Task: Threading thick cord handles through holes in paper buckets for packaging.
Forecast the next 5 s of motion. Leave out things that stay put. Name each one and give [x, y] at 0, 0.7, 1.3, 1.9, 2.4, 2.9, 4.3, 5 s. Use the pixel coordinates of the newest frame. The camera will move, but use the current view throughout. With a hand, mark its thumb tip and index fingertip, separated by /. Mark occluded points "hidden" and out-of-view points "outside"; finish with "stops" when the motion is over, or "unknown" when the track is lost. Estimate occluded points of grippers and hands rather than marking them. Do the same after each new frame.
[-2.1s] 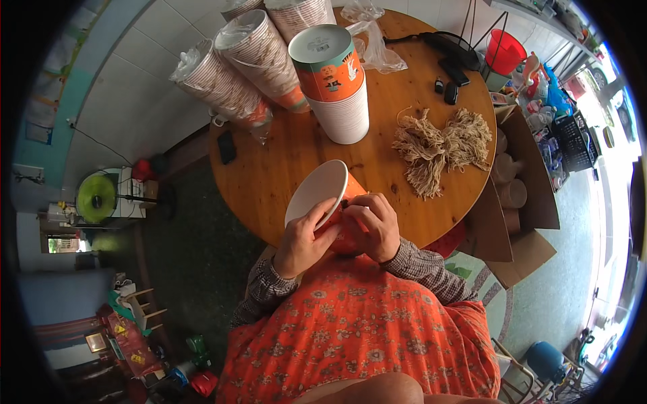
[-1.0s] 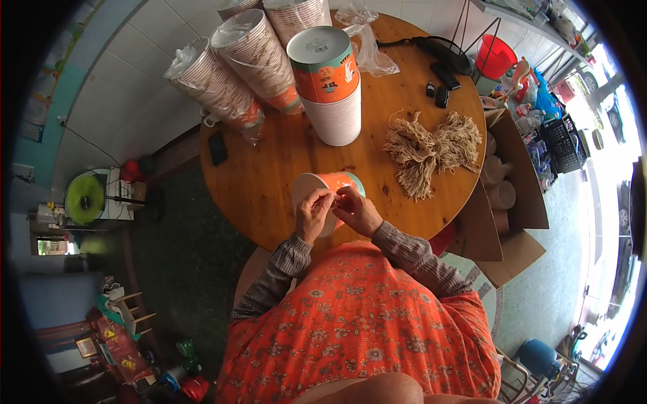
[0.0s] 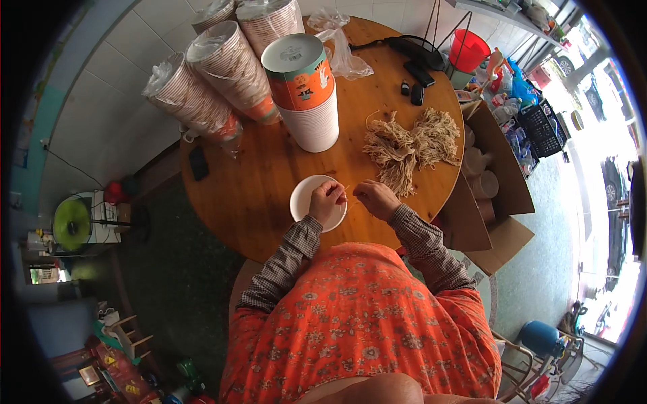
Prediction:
beige cord handle: [349, 188] [358, 188] [346, 191] [355, 196] [354, 195] [358, 197] [350, 200] [349, 202]
left hand: [342, 186]/[344, 189] [356, 203]/[359, 206] [343, 189]/[348, 192] [346, 195]/[350, 195] [350, 195]/[355, 195] [350, 199]/[350, 201] stops
right hand: [359, 195]/[357, 192] [368, 182]/[366, 176] [353, 190]/[351, 186] [363, 196]/[366, 195] [356, 199]/[359, 197] [363, 189]/[364, 187] [353, 201]/[353, 199] [351, 205]/[352, 204]

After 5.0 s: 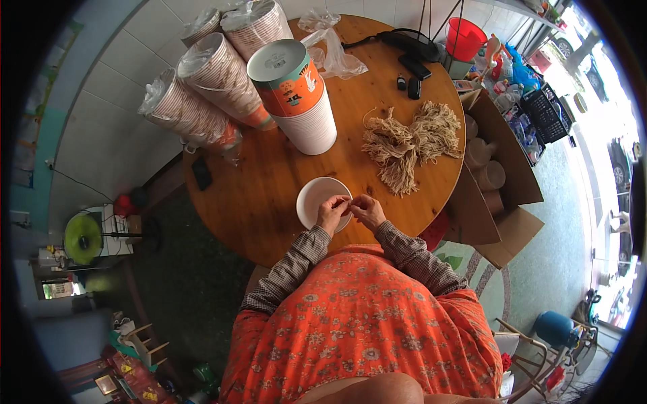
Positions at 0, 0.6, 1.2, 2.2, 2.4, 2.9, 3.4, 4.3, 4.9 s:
beige cord handle: [350, 203] [352, 205] [352, 204] [356, 207] [356, 207] [354, 206] [362, 205] [361, 209] [345, 217]
left hand: [346, 200]/[349, 198] [349, 204]/[348, 203] [346, 200]/[349, 203] [350, 207]/[351, 206] [351, 206]/[351, 207] [356, 207]/[356, 206] [350, 211]/[347, 211] [368, 223]/[361, 217] [341, 219]/[339, 215]
right hand: [351, 206]/[353, 205] [356, 206]/[357, 203] [354, 206]/[355, 202] [363, 202]/[365, 200] [362, 198]/[363, 199] [357, 202]/[359, 199] [367, 183]/[370, 183] [356, 193]/[355, 193] [352, 220]/[350, 220]

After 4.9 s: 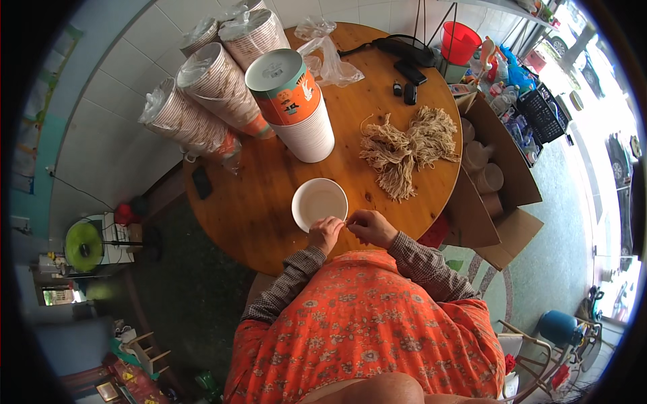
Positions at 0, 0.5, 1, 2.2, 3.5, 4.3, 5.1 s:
orange paper bucket with white interior: [319, 205] [334, 207] [325, 208] [325, 208] [328, 203] [337, 196] [329, 197]
beige cord handle: [345, 223] [355, 223] [335, 202] [336, 198] [358, 172] hidden [299, 183]
left hand: [340, 225]/[339, 222] [336, 234]/[336, 233] [325, 204]/[339, 201] [321, 189]/[330, 206] [348, 221]/[345, 204] [318, 210]/[319, 199] [321, 216]/[323, 205]
right hand: [351, 226]/[350, 226] [367, 218]/[364, 221] [355, 184]/[349, 182] [345, 197]/[344, 197] [383, 165]/[386, 162] [339, 225]/[339, 221] [331, 232]/[330, 227]

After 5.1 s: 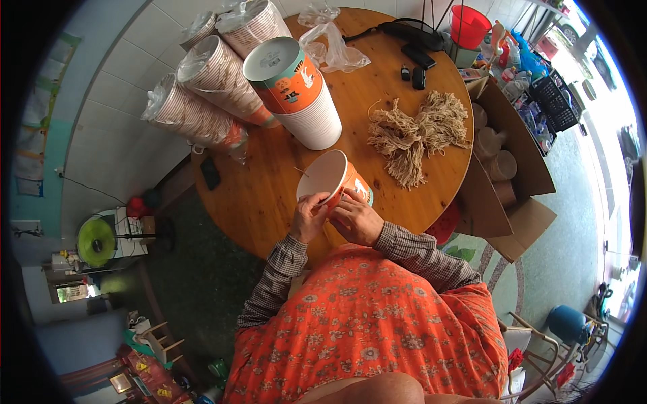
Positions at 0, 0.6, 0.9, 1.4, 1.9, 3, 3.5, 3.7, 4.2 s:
orange paper bucket with white interior: [334, 186] [340, 187] [342, 198] [342, 201] [334, 186] [342, 190] [330, 182] [326, 181] [319, 181]
beige cord handle: [302, 173] [337, 199] [336, 196] [334, 202] [328, 208] [367, 166] [336, 196] [335, 196] [323, 183]
right hand: [336, 222]/[334, 217] [342, 198]/[341, 200] [354, 189]/[351, 188] [346, 201]/[349, 197] [338, 226]/[336, 221] [375, 171]/[372, 172] [342, 198]/[345, 194] stops

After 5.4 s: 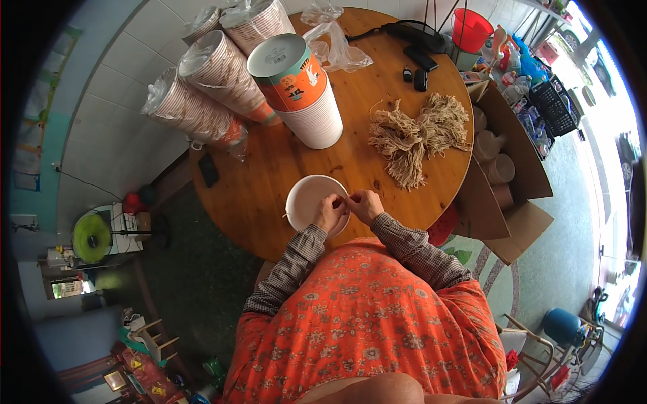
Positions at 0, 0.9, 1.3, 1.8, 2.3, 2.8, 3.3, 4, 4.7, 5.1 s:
orange paper bucket with white interior: [317, 205] [320, 207] [333, 203] [321, 206] [325, 204] [325, 200] [325, 198] [329, 202] [327, 204] [324, 210]
beige cord handle: [343, 199] [335, 224] [342, 217] [346, 216] [335, 195] [341, 192] [339, 205] [331, 195] [321, 198] [319, 201]
left hand: [343, 201]/[342, 202] [339, 210]/[341, 213] [332, 210]/[335, 210] [340, 217]/[342, 215] [337, 213]/[339, 213] [341, 209]/[344, 208] [341, 208]/[344, 207] [345, 211]/[346, 212] [335, 213]/[340, 212] [331, 227]/[334, 222]
right hand: [347, 199]/[351, 201] [346, 213]/[347, 189] [362, 192]/[366, 188] [351, 207]/[352, 211] [341, 207]/[343, 210] [348, 198]/[346, 196] [349, 208]/[347, 208] [361, 203]/[364, 202] [338, 214]/[339, 211] [328, 224]/[329, 222]

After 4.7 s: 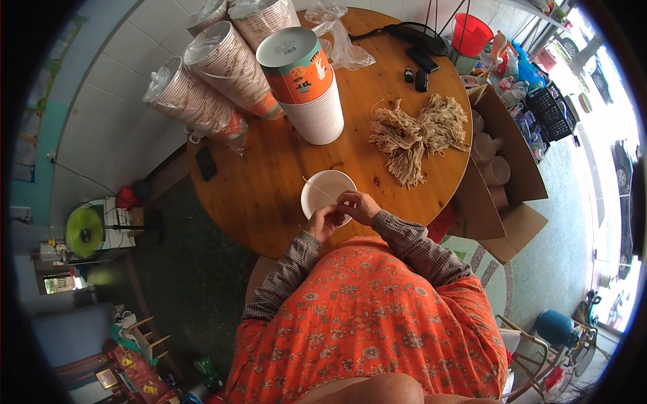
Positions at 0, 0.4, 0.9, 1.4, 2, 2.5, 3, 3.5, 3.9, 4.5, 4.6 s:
orange paper bucket with white interior: [329, 198] [325, 205] [328, 203] [335, 200] [333, 199] [335, 198] [335, 198] [334, 199] [336, 200] [342, 194] [341, 192]
beige cord handle: [322, 192] [321, 195] [336, 190] [341, 189] [343, 188] [342, 188] [342, 188] [346, 188] [349, 190] [355, 190] [357, 188]
left hand: [337, 207]/[342, 206] [332, 222]/[334, 217] [325, 214]/[328, 213] [325, 212]/[327, 212] [323, 213]/[322, 211] [324, 215]/[328, 216] [324, 214]/[329, 214] [329, 217]/[330, 217] [334, 213]/[333, 211] [329, 220]/[327, 219] [331, 221]/[329, 220]
right hand: [340, 208]/[341, 205] [330, 219]/[330, 216] [331, 215]/[333, 216] [329, 216]/[331, 215] [330, 216]/[332, 215] [332, 215]/[334, 213] [333, 215]/[334, 213] [341, 209]/[343, 208] [339, 210]/[340, 205] [365, 174]/[369, 172] [366, 173]/[371, 171]

